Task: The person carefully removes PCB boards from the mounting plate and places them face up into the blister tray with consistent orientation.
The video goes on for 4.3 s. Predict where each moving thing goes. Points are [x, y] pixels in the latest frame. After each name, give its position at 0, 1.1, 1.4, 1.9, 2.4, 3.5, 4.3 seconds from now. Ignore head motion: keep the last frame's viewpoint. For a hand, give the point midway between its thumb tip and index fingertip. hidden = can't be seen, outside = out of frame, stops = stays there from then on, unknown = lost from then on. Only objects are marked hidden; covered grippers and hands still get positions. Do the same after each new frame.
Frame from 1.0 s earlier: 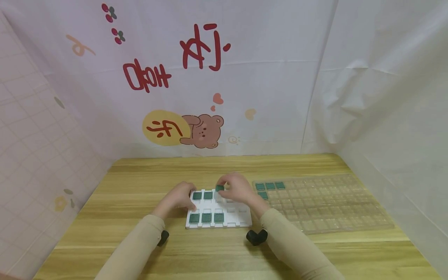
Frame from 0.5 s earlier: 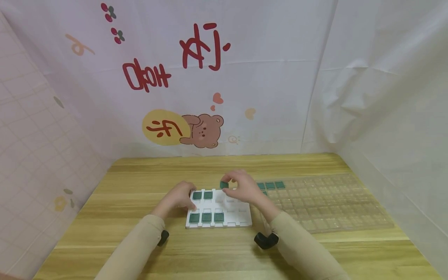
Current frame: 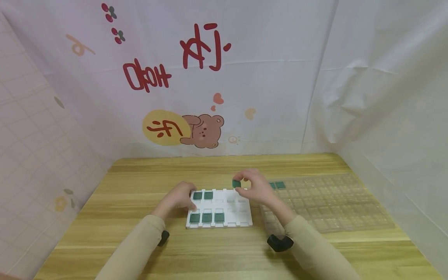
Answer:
small green square PCB: [237, 184] [267, 182] [271, 183] [273, 188] [274, 192] stops
right hand: [235, 187] [267, 184] [271, 185] [275, 190] [275, 194] [275, 194] [275, 189]

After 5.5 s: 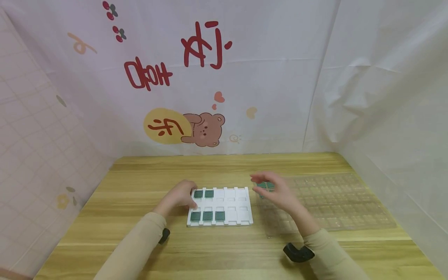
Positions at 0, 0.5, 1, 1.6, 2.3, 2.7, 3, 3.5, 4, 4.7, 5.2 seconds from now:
right hand: [252, 184] [234, 191] [225, 202] [220, 212] [219, 218] [220, 218] [220, 218] [220, 218] [220, 218] [219, 217] [220, 211]

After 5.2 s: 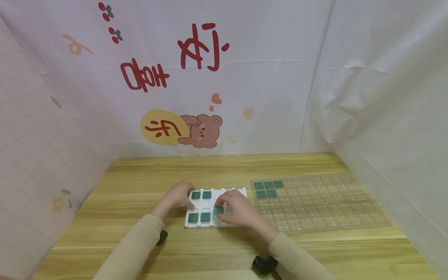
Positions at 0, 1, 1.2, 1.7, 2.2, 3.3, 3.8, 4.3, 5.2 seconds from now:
small green square PCB: [218, 210] [238, 201] [242, 200] [262, 195] [273, 194] [283, 190] stops
right hand: [218, 213] [238, 205] [242, 203] [261, 198] [273, 197] [284, 192] stops

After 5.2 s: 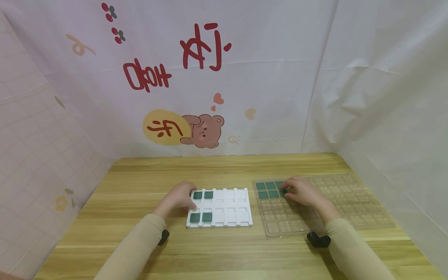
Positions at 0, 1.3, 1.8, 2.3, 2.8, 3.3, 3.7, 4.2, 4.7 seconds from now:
right hand: [285, 193] [285, 191] [271, 191] [250, 190] [233, 189] [220, 191] [216, 190] [208, 190] [207, 194]

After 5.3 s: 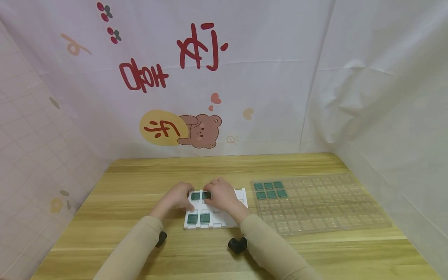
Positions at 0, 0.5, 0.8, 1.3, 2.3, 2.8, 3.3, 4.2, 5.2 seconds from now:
small green square PCB: [206, 195] [206, 195] [206, 196] [207, 195] [207, 194] [206, 194] [206, 191] [213, 186] [245, 187]
right hand: [204, 197] [205, 197] [205, 197] [205, 197] [205, 196] [205, 196] [205, 193] [211, 189] [244, 190]

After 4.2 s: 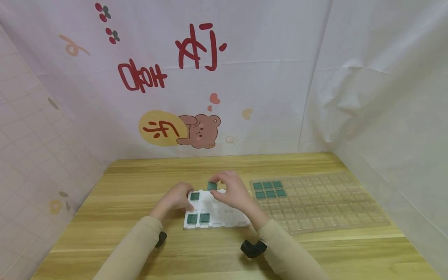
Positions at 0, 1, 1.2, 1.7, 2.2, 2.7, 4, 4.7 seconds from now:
small green square PCB: [212, 186] [244, 187] [250, 187] [259, 190] [261, 195] [263, 199] [263, 203] [263, 204]
right hand: [210, 189] [243, 190] [249, 189] [258, 193] [263, 198] [264, 202] [264, 205] [264, 201]

